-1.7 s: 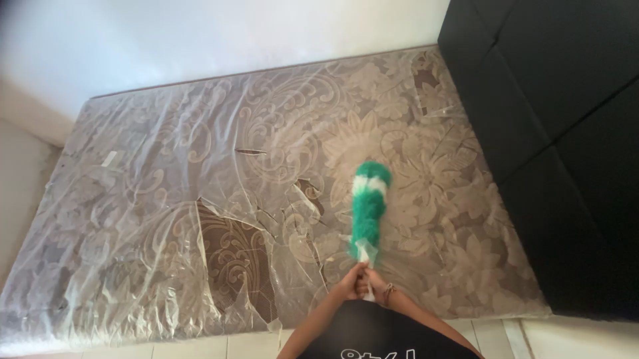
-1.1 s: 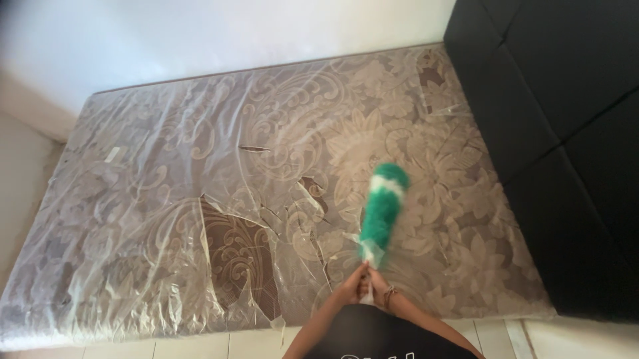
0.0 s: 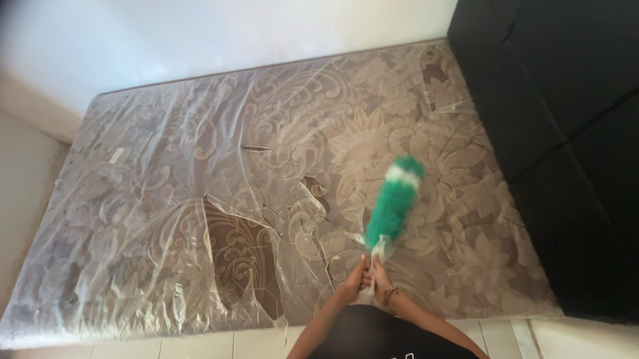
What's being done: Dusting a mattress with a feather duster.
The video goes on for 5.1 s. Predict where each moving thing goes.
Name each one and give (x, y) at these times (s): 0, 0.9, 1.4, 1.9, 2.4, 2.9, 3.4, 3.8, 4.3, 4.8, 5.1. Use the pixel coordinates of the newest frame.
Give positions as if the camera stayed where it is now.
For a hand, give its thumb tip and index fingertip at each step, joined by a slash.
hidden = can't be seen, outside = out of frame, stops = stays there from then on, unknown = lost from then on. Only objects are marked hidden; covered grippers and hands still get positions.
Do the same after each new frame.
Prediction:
green and white feather duster: (390, 212) (329, 219) (351, 216) (381, 212) (375, 207) (375, 202) (374, 209) (378, 214) (388, 215) (379, 203) (369, 213)
left hand: (364, 255)/(372, 268) (352, 250)/(355, 267) (362, 258)/(358, 271) (372, 252)/(368, 264) (367, 251)/(368, 263) (372, 254)/(373, 261) (385, 260)/(377, 271) (378, 256)/(368, 273) (372, 255)/(365, 269) (369, 249)/(368, 263) (367, 254)/(366, 269)
right hand: (376, 253)/(367, 268) (357, 253)/(356, 269) (358, 254)/(363, 273) (370, 249)/(365, 266) (367, 248)/(360, 263) (373, 248)/(365, 264) (382, 254)/(376, 269) (378, 254)/(372, 268) (375, 252)/(366, 266) (374, 247)/(365, 261) (370, 252)/(363, 268)

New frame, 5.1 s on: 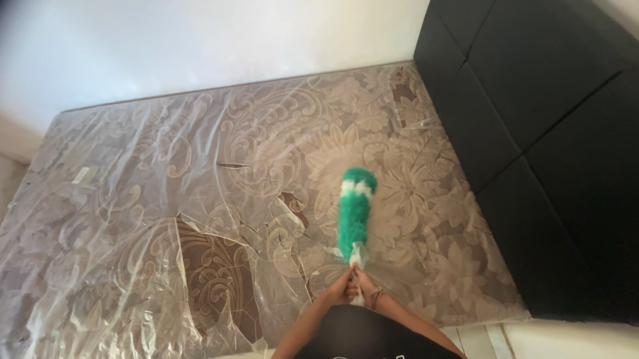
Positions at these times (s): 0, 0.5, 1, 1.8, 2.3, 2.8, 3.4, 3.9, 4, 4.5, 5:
green and white feather duster: (353, 221) (373, 223) (385, 224) (367, 221) (386, 224) (372, 211) (352, 212) (345, 223) (340, 222) (364, 227) (388, 227)
left hand: (353, 263)/(353, 278) (357, 264)/(359, 278) (363, 265)/(365, 279) (365, 264)/(364, 276) (366, 262)/(368, 276) (365, 262)/(368, 270) (362, 263)/(366, 270) (360, 264)/(358, 276) (363, 263)/(357, 280) (359, 269)/(362, 283) (361, 268)/(364, 280)
right hand: (355, 261)/(349, 277) (360, 261)/(354, 275) (370, 258)/(364, 278) (363, 258)/(358, 275) (369, 257)/(363, 272) (371, 257)/(359, 270) (366, 258)/(352, 270) (357, 262)/(347, 272) (359, 262)/(347, 273) (359, 267)/(346, 277) (369, 264)/(352, 268)

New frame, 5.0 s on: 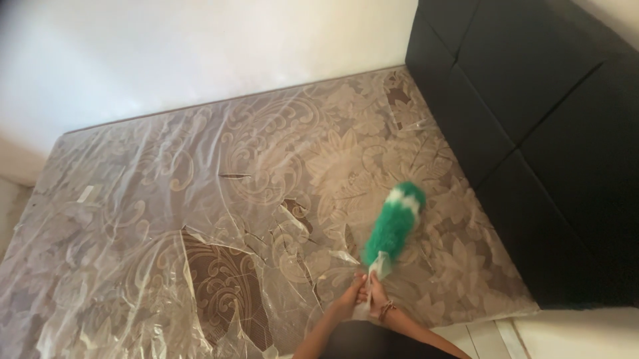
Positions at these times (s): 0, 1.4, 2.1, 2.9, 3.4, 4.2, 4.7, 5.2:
green and white feather duster: (390, 232) (388, 239) (388, 240) (321, 241) (362, 231) (325, 242) (331, 257) (229, 295)
left hand: (366, 274)/(369, 286) (362, 280)/(364, 295) (363, 282)/(366, 292) (353, 278)/(349, 292) (355, 271)/(348, 279) (345, 287)/(338, 306) (322, 305)/(319, 324) (266, 333)/(277, 341)
right hand: (373, 270)/(356, 274) (370, 272)/(359, 285) (368, 274)/(356, 284) (347, 276)/(347, 291) (353, 263)/(344, 273) (340, 285)/(337, 300) (330, 301)/(320, 314) (271, 333)/(267, 345)

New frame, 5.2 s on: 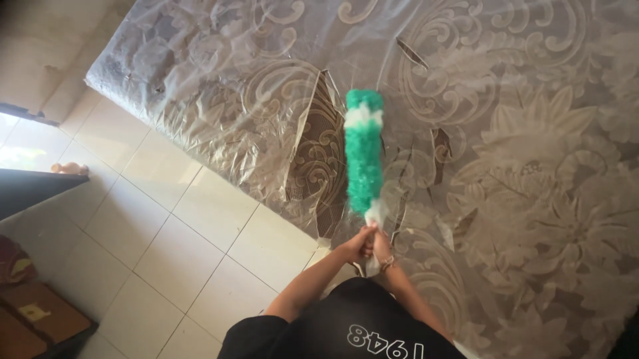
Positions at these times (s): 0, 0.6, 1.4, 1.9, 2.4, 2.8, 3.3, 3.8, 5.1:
green and white feather duster: (364, 165) (372, 109) (303, 113) (432, 131) (455, 141) (504, 176) (577, 243) (564, 205) (589, 162)
left hand: (377, 224)/(381, 238) (367, 167)/(365, 181) (343, 148)/(352, 162) (401, 193)/(393, 203) (430, 201)/(417, 214) (472, 224)/(461, 231) (504, 245)/(490, 252) (506, 244)/(492, 249) (523, 199)/(511, 208)
right hand: (377, 223)/(367, 229) (369, 163)/(359, 178) (347, 151)/(350, 165) (404, 187)/(392, 192) (426, 196)/(415, 209) (469, 218)/(455, 224) (517, 245)/(499, 243) (500, 243)/(479, 236) (527, 198)/(514, 205)

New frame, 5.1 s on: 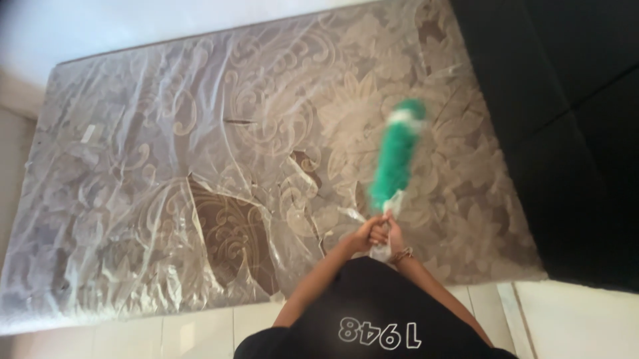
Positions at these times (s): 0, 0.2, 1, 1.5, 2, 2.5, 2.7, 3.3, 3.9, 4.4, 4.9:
green and white feather duster: (395, 163) (408, 178) (360, 179) (390, 185) (386, 161) (355, 169) (389, 176) (370, 190) (316, 204) (167, 250) (244, 193)
left hand: (385, 214)/(384, 226) (380, 217)/(384, 227) (367, 225)/(367, 240) (376, 224)/(376, 238) (373, 221)/(371, 235) (372, 218)/(368, 235) (374, 223)/(375, 233) (360, 238)/(362, 252) (300, 250)/(305, 267) (214, 269)/(223, 284) (230, 244)/(238, 258)
right hand: (387, 211)/(382, 224) (388, 210)/(380, 220) (364, 226)/(362, 240) (378, 222)/(367, 237) (376, 218)/(364, 227) (372, 219)/(363, 231) (376, 217)/(367, 229) (366, 238)/(358, 252) (293, 239)/(288, 256) (219, 270)/(225, 284) (246, 248)/(241, 261)

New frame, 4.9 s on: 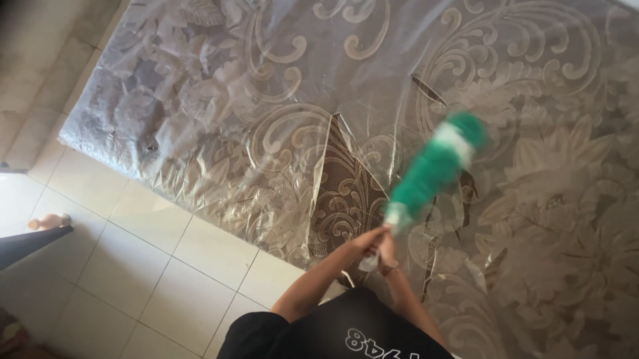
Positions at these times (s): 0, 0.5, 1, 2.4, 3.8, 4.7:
green and white feather duster: (425, 177) (357, 152) (524, 257) (432, 80) (536, 143) (537, 150)
left hand: (388, 227)/(385, 243) (372, 224)/(373, 239) (471, 264)/(456, 275) (455, 148)/(453, 164) (483, 172)/(484, 182) (502, 191)/(487, 196)
right hand: (388, 227)/(375, 235) (372, 229)/(365, 237) (465, 263)/(448, 260) (457, 151)/(446, 159) (476, 174)/(454, 173) (494, 183)/(482, 196)

